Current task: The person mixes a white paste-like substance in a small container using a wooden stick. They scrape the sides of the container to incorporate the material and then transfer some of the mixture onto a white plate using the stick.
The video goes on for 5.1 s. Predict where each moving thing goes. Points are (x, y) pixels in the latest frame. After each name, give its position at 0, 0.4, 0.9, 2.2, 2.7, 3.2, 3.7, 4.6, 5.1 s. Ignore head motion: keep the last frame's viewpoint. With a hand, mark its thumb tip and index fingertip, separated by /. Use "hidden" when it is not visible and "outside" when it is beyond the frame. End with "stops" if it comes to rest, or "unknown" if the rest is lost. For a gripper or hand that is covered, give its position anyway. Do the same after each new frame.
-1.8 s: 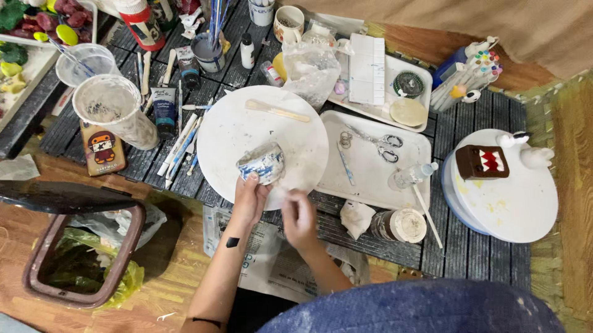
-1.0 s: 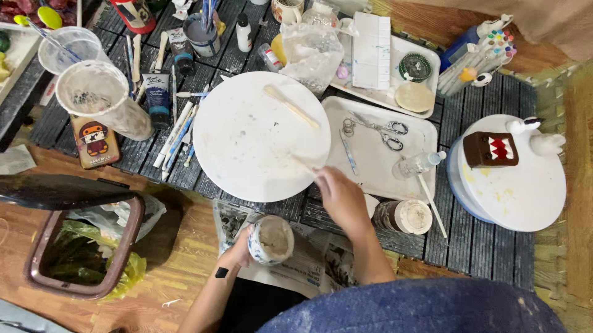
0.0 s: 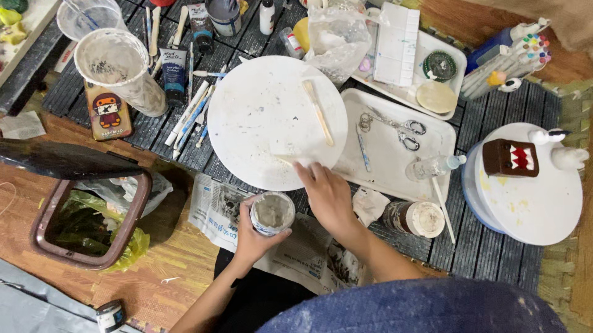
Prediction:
small blue-and-white paste container: (272, 214) (275, 209) (268, 208) (267, 207) (269, 209) (269, 207) (269, 210) (260, 210) (264, 213)
flat wooden sculpting stick: (286, 162) (301, 141) (300, 157) (329, 157) (324, 139) (304, 172) (314, 167) (315, 169) (258, 153)
left hand: (289, 231)/(260, 199) (291, 223)/(257, 196) (287, 220)/(253, 193) (284, 220)/(252, 191) (286, 223)/(235, 178) (287, 221)/(231, 176) (285, 221)/(229, 177) (275, 226)/(230, 181) (277, 226)/(230, 179)
right hand: (315, 184)/(300, 164) (327, 162)/(312, 143) (324, 174)/(309, 154) (347, 165)/(337, 156) (339, 155)/(335, 147) (321, 189)/(310, 173) (333, 188)/(323, 173) (331, 180)/(326, 171) (285, 152)/(262, 147)

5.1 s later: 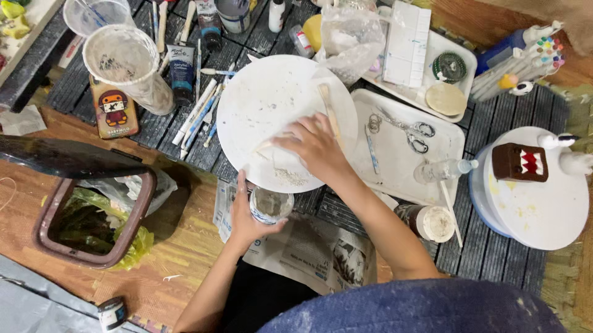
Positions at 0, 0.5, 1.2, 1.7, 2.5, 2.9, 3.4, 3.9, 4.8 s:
small blue-and-white paste container: (271, 204) (273, 201) (272, 202) (278, 202) (279, 202) (279, 201) (279, 201) (278, 201) (283, 197)
flat wooden sculpting stick: (269, 144) (283, 123) (297, 155) (315, 159) (296, 171) (305, 185) (303, 182) (312, 181) (334, 166)
left hand: (283, 218)/(237, 169) (284, 216)/(239, 166) (285, 216)/(238, 166) (291, 217)/(241, 169) (293, 215)/(243, 170) (292, 214)/(244, 169) (293, 214)/(243, 167) (294, 212)/(242, 167) (297, 210)/(248, 162)
right hand: (296, 144)/(273, 138) (308, 128)/(290, 121) (326, 167)/(309, 156) (340, 174)/(328, 162) (324, 186)/(309, 173) (334, 197)/(317, 182) (328, 200)/(316, 183) (332, 197)/(325, 181) (351, 192)/(343, 174)

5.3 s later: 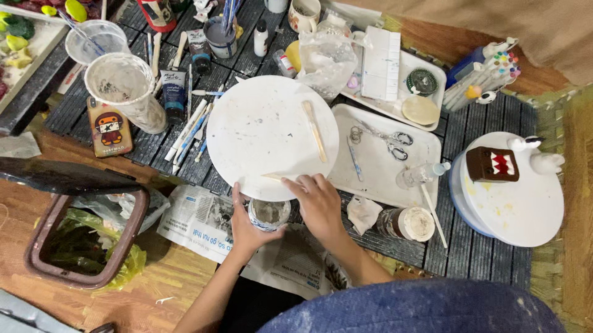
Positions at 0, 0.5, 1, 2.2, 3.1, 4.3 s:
small blue-and-white paste container: (269, 213) (269, 215) (270, 213) (272, 215) (269, 218) (263, 226)
flat wooden sculpting stick: (276, 177) (284, 173) (305, 147) (337, 155) (323, 176) (333, 153)
wooden-handled brush: (315, 131) (315, 131) (303, 125) (286, 130) stops
left hand: (284, 225)/(234, 183) (284, 226)/(235, 184) (285, 224)/(236, 183) (287, 225)/(235, 184) (285, 227)/(232, 187) (278, 243)/(232, 189)
right hand: (303, 193)/(285, 179) (309, 190)/(292, 176) (307, 152)/(304, 144) (355, 165)/(349, 155) (339, 192)/(330, 179) (341, 172)/(343, 151)

